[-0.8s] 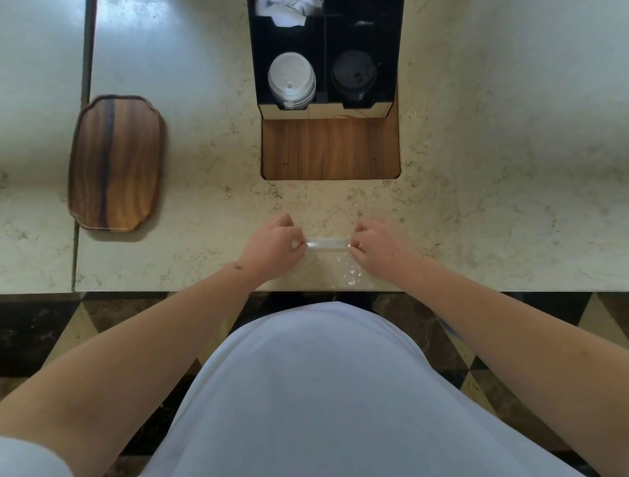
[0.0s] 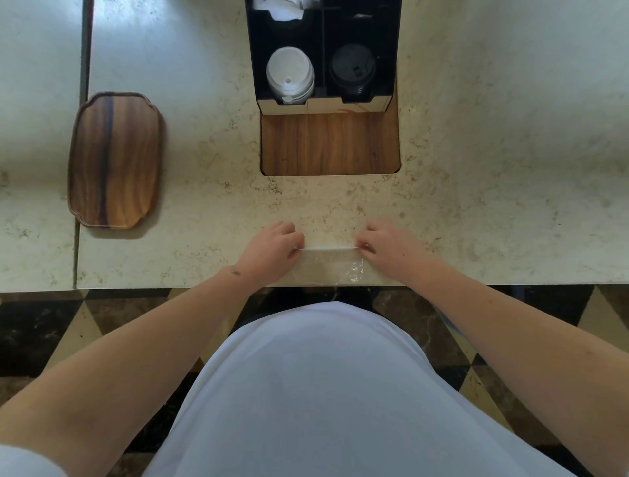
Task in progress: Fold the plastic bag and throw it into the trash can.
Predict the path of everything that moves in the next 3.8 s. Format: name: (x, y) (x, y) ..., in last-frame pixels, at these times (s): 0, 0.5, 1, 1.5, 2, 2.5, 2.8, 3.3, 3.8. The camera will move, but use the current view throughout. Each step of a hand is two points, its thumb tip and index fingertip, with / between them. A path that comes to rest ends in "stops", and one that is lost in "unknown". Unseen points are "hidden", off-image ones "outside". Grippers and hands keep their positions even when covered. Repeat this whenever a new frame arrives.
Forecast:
left hand: (295, 247)/(297, 249) (299, 251)/(298, 258) (292, 252)/(296, 251) (292, 256)/(295, 257) (313, 263)/(315, 255) (309, 259)/(310, 259) (311, 250)/(315, 252) (312, 250)/(315, 248) (316, 257)/(312, 261)
right hand: (361, 247)/(362, 251) (358, 251)/(358, 253) (361, 252)/(360, 253) (364, 273)/(358, 268) (350, 264)/(353, 261) (358, 263)/(358, 265) (355, 256)/(352, 259) (355, 253)/(358, 258) (355, 262)/(359, 262)

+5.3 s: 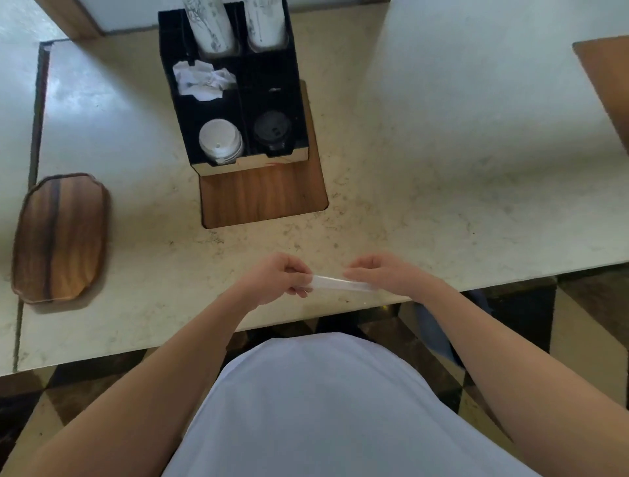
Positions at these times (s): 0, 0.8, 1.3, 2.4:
clear plastic bag: (337, 284) (409, 309) (464, 343) (549, 361)
left hand: (308, 278)/(312, 278) (395, 282)/(393, 286) (444, 302)/(439, 311) (571, 292)/(592, 271)
right hand: (343, 269)/(342, 271) (421, 313)/(413, 317) (483, 373)/(474, 371) (543, 385)/(538, 379)

